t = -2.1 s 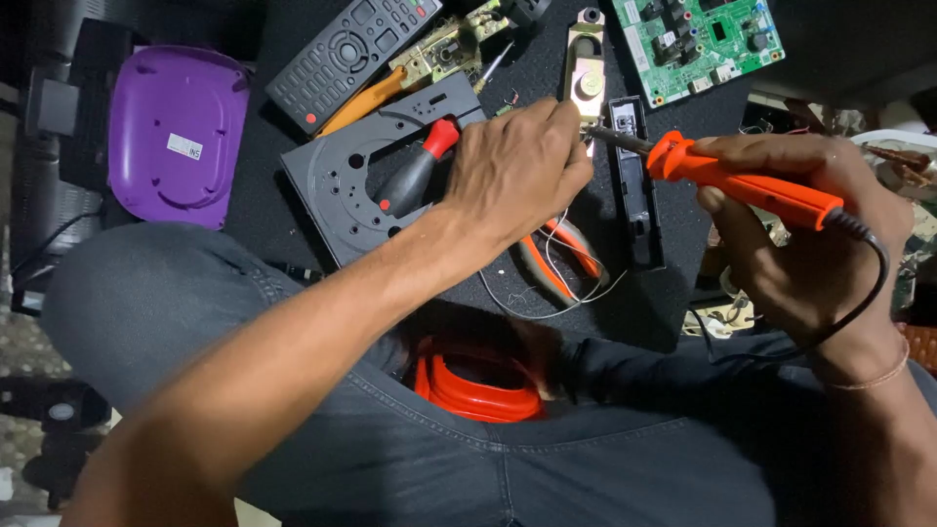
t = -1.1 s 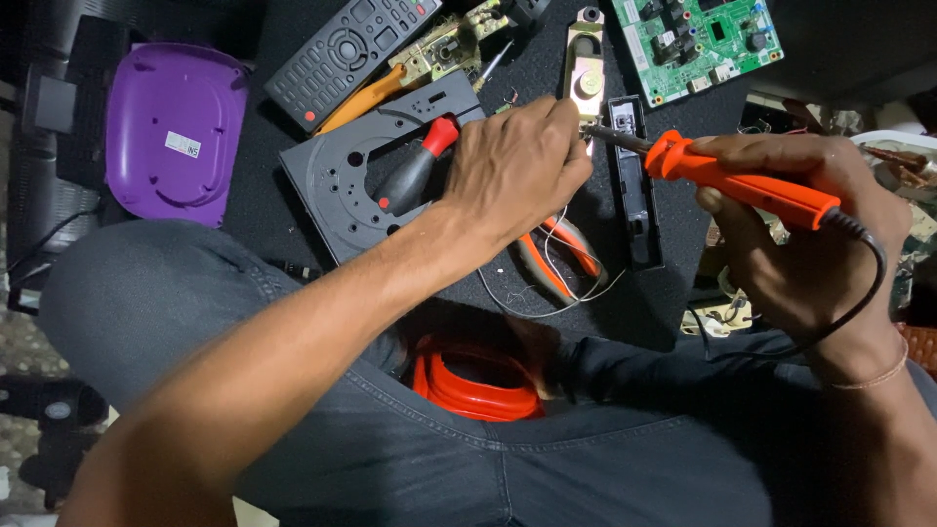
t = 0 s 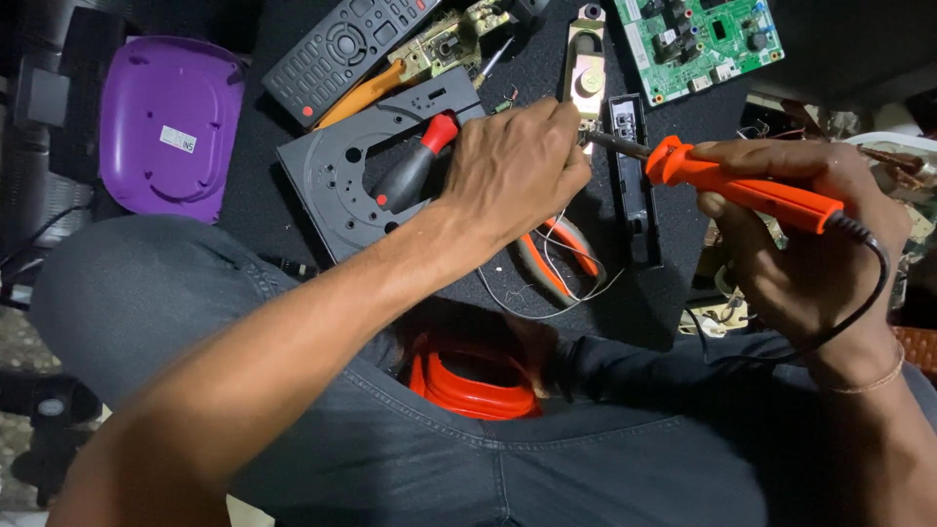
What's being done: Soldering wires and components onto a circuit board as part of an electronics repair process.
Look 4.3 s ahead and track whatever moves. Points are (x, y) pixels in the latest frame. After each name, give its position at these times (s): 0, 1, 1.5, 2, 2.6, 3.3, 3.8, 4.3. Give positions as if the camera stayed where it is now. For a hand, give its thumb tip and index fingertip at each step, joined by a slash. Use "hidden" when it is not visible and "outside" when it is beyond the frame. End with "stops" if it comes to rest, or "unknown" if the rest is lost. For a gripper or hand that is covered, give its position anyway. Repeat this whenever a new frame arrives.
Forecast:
orange soldering iron: (723, 179) (739, 175) (727, 176) (724, 177) (726, 176) (744, 172) stops
right hand: (702, 198)/(742, 168) (717, 187)/(755, 154) (708, 195)/(746, 168) (706, 194)/(741, 165) (707, 193)/(743, 161) (720, 189)/(764, 152) (723, 189)/(763, 158) (724, 187)/(760, 164)

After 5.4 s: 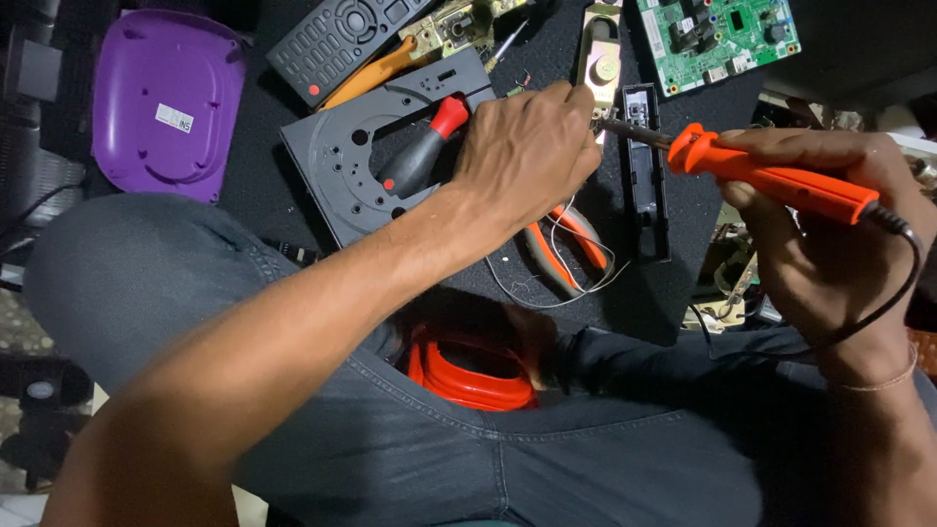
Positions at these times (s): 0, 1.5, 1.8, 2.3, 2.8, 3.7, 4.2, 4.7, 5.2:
orange soldering iron: (748, 167) (754, 165) (741, 166) (751, 165) (750, 165) (765, 160) (770, 157) (775, 158) (761, 161)
right hand: (725, 179)/(770, 143) (726, 180)/(771, 145) (728, 178)/(764, 147) (726, 180)/(770, 142) (727, 181)/(772, 147) (747, 185)/(779, 139) (750, 182)/(784, 139) (756, 184)/(788, 140) (747, 180)/(780, 140)

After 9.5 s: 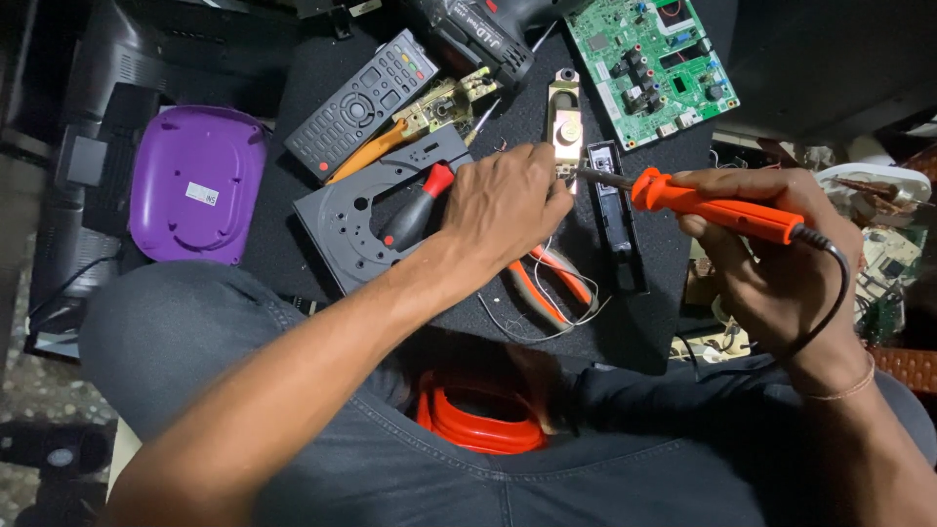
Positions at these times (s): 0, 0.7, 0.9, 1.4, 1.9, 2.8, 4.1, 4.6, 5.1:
orange soldering iron: (695, 203) (692, 203) (691, 205) (698, 201) (731, 190) (725, 195) (735, 191) stops
right hand: (689, 216)/(713, 185) (681, 216)/(707, 185) (683, 218)/(706, 187) (688, 215)/(713, 183) (715, 207)/(749, 171) (711, 209)/(739, 181) (717, 208)/(752, 178) stops

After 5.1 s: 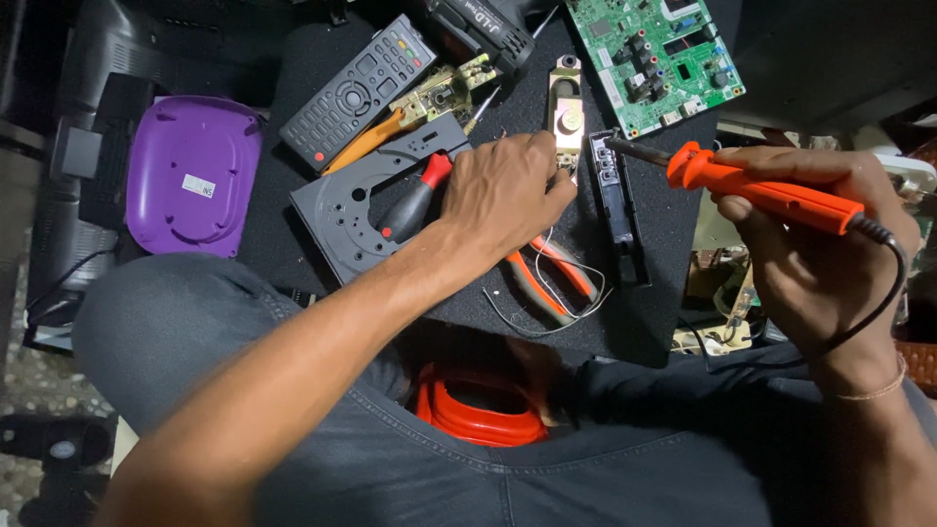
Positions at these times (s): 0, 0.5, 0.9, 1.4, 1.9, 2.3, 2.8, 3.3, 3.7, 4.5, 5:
orange soldering iron: (741, 181) (741, 182) (743, 182) (742, 182) (741, 182) (739, 183) (734, 186) (729, 189) (726, 190) (726, 189) (713, 196)
right hand: (719, 200)/(763, 166) (722, 200)/(757, 162) (722, 201)/(763, 166) (724, 198)/(761, 167) (720, 200)/(758, 163) (721, 199)/(760, 163) (714, 200)/(749, 168) (712, 204)/(745, 169) (711, 201)/(742, 172) (712, 204)/(749, 171) (704, 209)/(731, 178)

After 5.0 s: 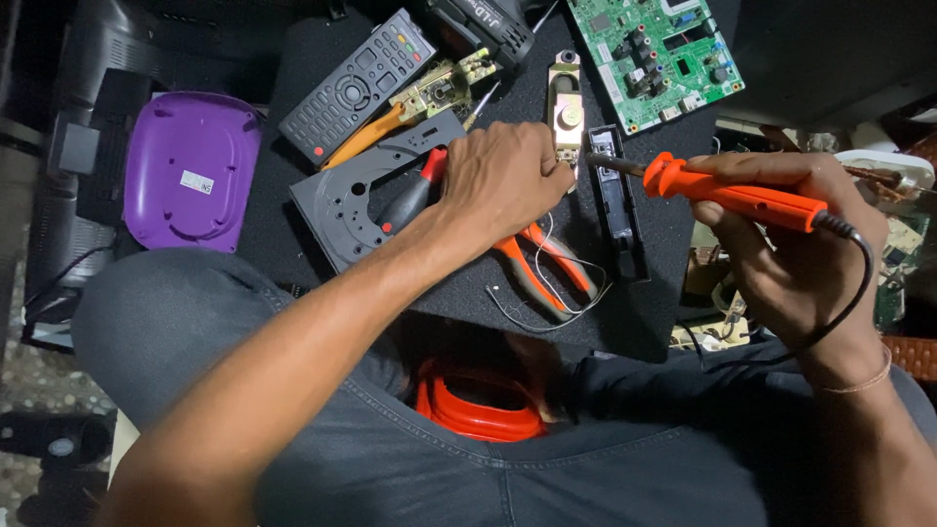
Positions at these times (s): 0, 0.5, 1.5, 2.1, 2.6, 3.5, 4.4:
orange soldering iron: (712, 189) (745, 177) (756, 178) (758, 176) (766, 176) stops
thin white wire: (537, 261) (537, 260) (537, 259) (537, 257) (538, 258) (563, 271) (568, 296)
left hand: (560, 161)/(539, 185) (561, 160)/(538, 184) (559, 160)/(539, 183) (558, 168)/(539, 186) (563, 168)/(540, 187) (573, 208)/(534, 220) (551, 243)/(564, 253)
right hand: (703, 202)/(730, 172) (727, 196)/(767, 161) (742, 191)/(775, 161) (743, 190)/(783, 154) (747, 190)/(785, 159) (745, 190)/(787, 157) (755, 187)/(791, 160)

